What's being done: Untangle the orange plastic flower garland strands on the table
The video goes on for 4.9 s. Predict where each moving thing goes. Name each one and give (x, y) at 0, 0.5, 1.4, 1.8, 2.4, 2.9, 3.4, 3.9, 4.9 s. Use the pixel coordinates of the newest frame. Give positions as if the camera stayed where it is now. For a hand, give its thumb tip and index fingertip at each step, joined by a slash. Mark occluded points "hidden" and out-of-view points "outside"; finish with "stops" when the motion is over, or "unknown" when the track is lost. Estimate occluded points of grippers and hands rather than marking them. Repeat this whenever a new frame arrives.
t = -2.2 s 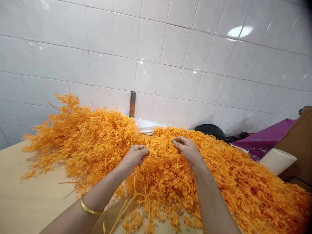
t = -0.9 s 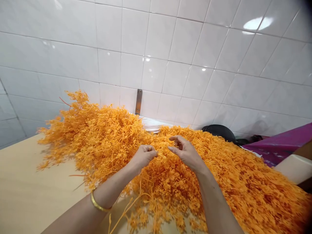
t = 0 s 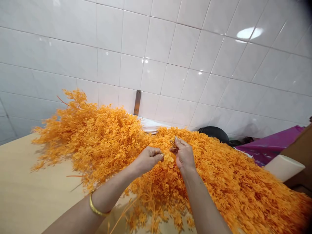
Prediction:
orange plastic flower strand: (151, 179) (147, 177) (146, 179) (148, 179) (146, 178) (141, 177) (136, 177) (143, 177) (118, 170)
left hand: (165, 156)/(161, 163) (158, 146)/(156, 154) (159, 148)/(155, 155) (161, 150)/(155, 157) (159, 148)/(155, 156) (158, 146)/(151, 153) (151, 138)/(149, 143) (159, 142)/(155, 147) (125, 117)/(125, 119)

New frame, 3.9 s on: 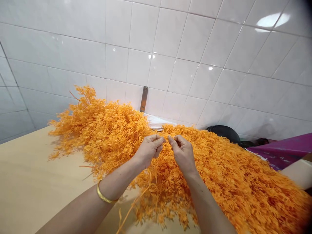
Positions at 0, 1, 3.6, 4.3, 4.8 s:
orange plastic flower strand: (150, 172) (126, 163) hidden hidden hidden
left hand: (166, 138)/(162, 143) (133, 112)/(133, 114) unknown
right hand: (170, 138)/(176, 148) (175, 141)/(173, 138) (168, 145)/(168, 150) (147, 134)/(148, 133) (153, 121)/(154, 119)

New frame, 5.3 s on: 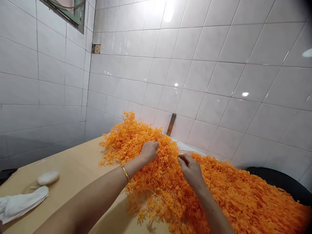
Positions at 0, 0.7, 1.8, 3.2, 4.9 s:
tangled heap of orange flower strands: (141, 146) (145, 149) (140, 146) (150, 154) (144, 151)
left hand: (157, 148)/(157, 149) (142, 112)/(143, 111) (152, 163)/(152, 142) (157, 105)/(158, 106) (145, 142)/(144, 137)
right hand: (179, 158)/(176, 158) (147, 174)/(147, 163) (159, 144)/(158, 146) (144, 159)/(149, 145) (262, 188)/(255, 191)

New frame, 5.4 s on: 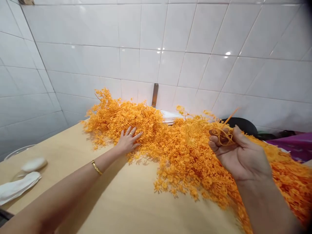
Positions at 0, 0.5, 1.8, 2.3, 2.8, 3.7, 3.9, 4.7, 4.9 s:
orange plastic flower strand: (204, 132) (197, 128) (161, 166) (164, 169) (169, 162) (172, 138) (171, 137) (171, 134) (169, 131)
left hand: (140, 143)/(142, 132) (143, 137)/(142, 133) (154, 139)/(156, 146) (155, 142)/(165, 146) (158, 138)/(166, 141) (171, 127)/(168, 128) (168, 124)/(165, 127) (173, 130)/(172, 129) (171, 127)/(170, 125)
right hand: (234, 129)/(227, 128) (218, 123)/(213, 125) (171, 159)/(167, 154) (170, 165)/(166, 161) (180, 146)/(181, 151) (184, 121)/(184, 129) (185, 122)/(185, 129) (179, 124)/(179, 132) (177, 126)/(178, 134)

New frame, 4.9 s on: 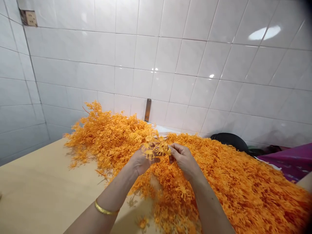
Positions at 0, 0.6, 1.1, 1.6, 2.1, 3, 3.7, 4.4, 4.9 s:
orange plastic flower strand: (160, 153) (174, 148) (162, 154) (169, 156) (164, 156) (168, 164) (163, 163) (165, 166) (166, 169)
left hand: (161, 148)/(161, 146) (166, 149)/(169, 154) (165, 154)/(165, 152) (161, 146)/(161, 148) (172, 156)/(171, 163) (158, 147)/(156, 155) (159, 147)/(159, 148) unknown
right hand: (168, 146)/(170, 155) (187, 139)/(188, 145) (168, 150)/(169, 153) (174, 143)/(175, 148) (171, 143)/(169, 140) (166, 149)/(168, 151) (160, 153)/(158, 152) (185, 140)/(181, 145) (178, 146)/(180, 151)

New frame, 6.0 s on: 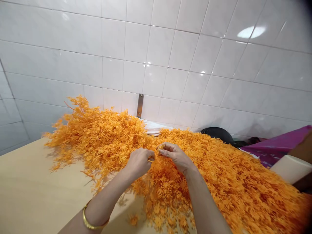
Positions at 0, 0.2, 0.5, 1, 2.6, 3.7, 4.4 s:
orange plastic flower strand: (155, 166) (158, 165) (156, 164) (145, 144) (145, 151) (146, 163) (149, 169)
pile of small orange plastic flowers: (219, 177) (219, 177) (219, 177) (226, 183) (212, 176) (222, 177) (229, 178)
left hand: (149, 160)/(152, 164) (151, 160)/(152, 165) (152, 151)/(149, 156) (137, 130)/(132, 137) (139, 131)/(134, 138) (148, 142)/(140, 148) (153, 153)/(141, 158)
right hand: (161, 149)/(160, 149) (162, 145)/(165, 148) (201, 135)/(200, 139) (160, 157)/(166, 142) (213, 179)/(216, 165) (174, 176)/(171, 170) (178, 164)/(178, 156)

